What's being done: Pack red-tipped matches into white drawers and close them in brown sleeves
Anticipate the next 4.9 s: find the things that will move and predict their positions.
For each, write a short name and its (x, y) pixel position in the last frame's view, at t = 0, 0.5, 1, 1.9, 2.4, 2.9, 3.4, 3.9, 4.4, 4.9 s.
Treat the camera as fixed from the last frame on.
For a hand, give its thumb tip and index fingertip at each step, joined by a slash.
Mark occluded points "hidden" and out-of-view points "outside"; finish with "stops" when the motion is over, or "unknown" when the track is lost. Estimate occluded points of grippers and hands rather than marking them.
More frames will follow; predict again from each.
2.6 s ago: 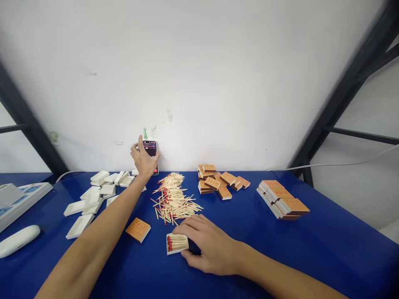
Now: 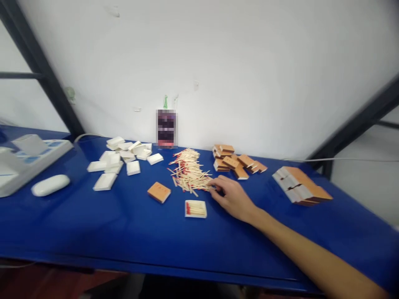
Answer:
small bunch of red-tipped matches: hidden hidden hidden hidden (201, 198) (203, 209) (202, 203) stops
right hand: (212, 188)/(208, 188) (212, 188)/(211, 191) (213, 190)/(213, 192) (210, 193)/(211, 197) (209, 200)/(210, 204) (214, 211)/(214, 215) (217, 192)/(214, 193) (214, 191)/(208, 191) (215, 191)/(214, 194) (211, 192)/(211, 194)

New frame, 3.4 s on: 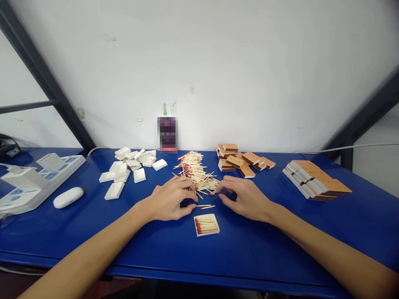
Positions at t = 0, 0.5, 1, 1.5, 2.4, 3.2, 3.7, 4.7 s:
left hand: (194, 205)/(197, 204) (195, 199)/(198, 199) (190, 192)/(198, 189) (191, 192)/(196, 192) (197, 197)/(198, 198) (192, 200)/(195, 201) (195, 203)/(197, 206) (188, 190)/(192, 192)
right hand: (221, 194)/(218, 195) (219, 193)/(213, 194) (219, 193)/(219, 196) (216, 194)/(215, 197) (209, 205)/(211, 207) (210, 207)/(206, 211) (210, 207)/(207, 209) (208, 208)/(206, 206)

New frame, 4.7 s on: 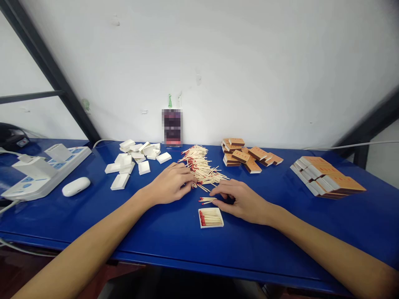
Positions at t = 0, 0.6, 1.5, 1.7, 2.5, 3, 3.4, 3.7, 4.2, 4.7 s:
left hand: (192, 182)/(196, 185) (184, 176)/(190, 177) (186, 180)/(189, 182) (188, 182)/(190, 184) (193, 188)/(200, 184) (196, 193)/(205, 183) (196, 194)/(205, 184) (197, 195)/(206, 184) (198, 192)/(207, 184) (199, 194)/(208, 186)
right hand: (212, 201)/(210, 199) (213, 200)/(210, 201) (213, 195)/(203, 191) (213, 194)/(205, 192) (216, 191)/(210, 195) (218, 188)/(212, 189) (217, 188)/(210, 188) (219, 186)/(216, 191) stops

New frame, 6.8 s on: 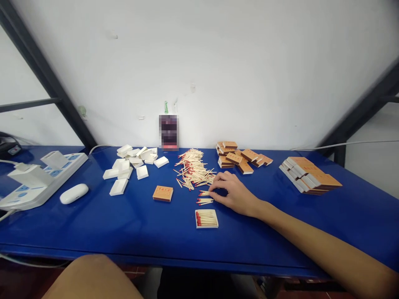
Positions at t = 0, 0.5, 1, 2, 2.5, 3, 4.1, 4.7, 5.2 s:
right hand: (210, 192)/(209, 194) (212, 192)/(209, 195) (214, 192)/(209, 194) (218, 186)/(218, 190) (210, 186)/(205, 184) (211, 187)/(206, 186) (212, 188)/(209, 191) stops

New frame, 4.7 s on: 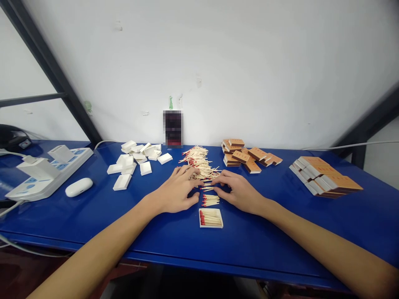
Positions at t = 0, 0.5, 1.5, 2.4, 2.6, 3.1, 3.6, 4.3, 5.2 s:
small bunch of red-tipped matches: (211, 200) (211, 200) (210, 199) (210, 193) (210, 193) (211, 194) (211, 196) (210, 216) (212, 214)
left hand: (198, 194)/(204, 187) (197, 195)/(206, 186) (202, 198)/(203, 187) (206, 199)/(202, 191) (204, 196)/(202, 195) (204, 197)/(203, 196) (198, 189)/(204, 187) (206, 197)/(208, 193) (190, 202)/(190, 204)
right hand: (217, 188)/(212, 187) (216, 188)/(212, 188) (212, 198)/(211, 191) (213, 193)/(215, 194) (213, 194)/(212, 192) (214, 195)/(208, 197) (220, 198)/(212, 201) (216, 218)/(208, 221) (213, 221)/(215, 221)

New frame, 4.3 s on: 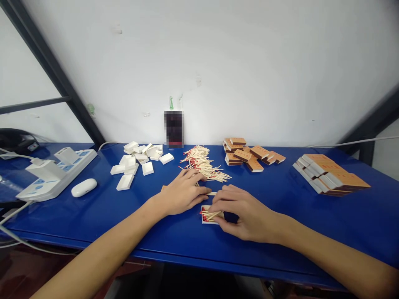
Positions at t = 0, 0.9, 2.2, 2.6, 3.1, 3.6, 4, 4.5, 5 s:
white drawer with matches: (212, 215) (214, 213) (212, 206) (211, 206) (212, 207) (211, 208) (212, 207) (211, 207) (211, 203)
brown matchbox sleeve: (164, 189) (164, 189) (164, 189) hidden hidden hidden hidden (176, 191) (187, 201)
small bunch of red-tipped matches: (211, 215) (214, 213) (213, 206) (212, 206) (212, 206) (212, 207) (212, 206) (211, 206) (211, 202)
left hand: (208, 196)/(210, 192) (192, 201)/(192, 203) (204, 205)/(204, 202) (199, 199)/(202, 197) (206, 202)/(200, 201) (215, 226)/(206, 200) (211, 214)/(204, 201) (189, 192)/(189, 187) (189, 212)/(189, 198)
right hand: (217, 217)/(210, 219) (215, 220)/(217, 220) (219, 216)/(216, 204) (223, 206)/(217, 204) (221, 202)/(216, 201) (217, 203)/(215, 205) (218, 200)/(215, 204) (215, 215)/(215, 205) (218, 212)/(209, 212)

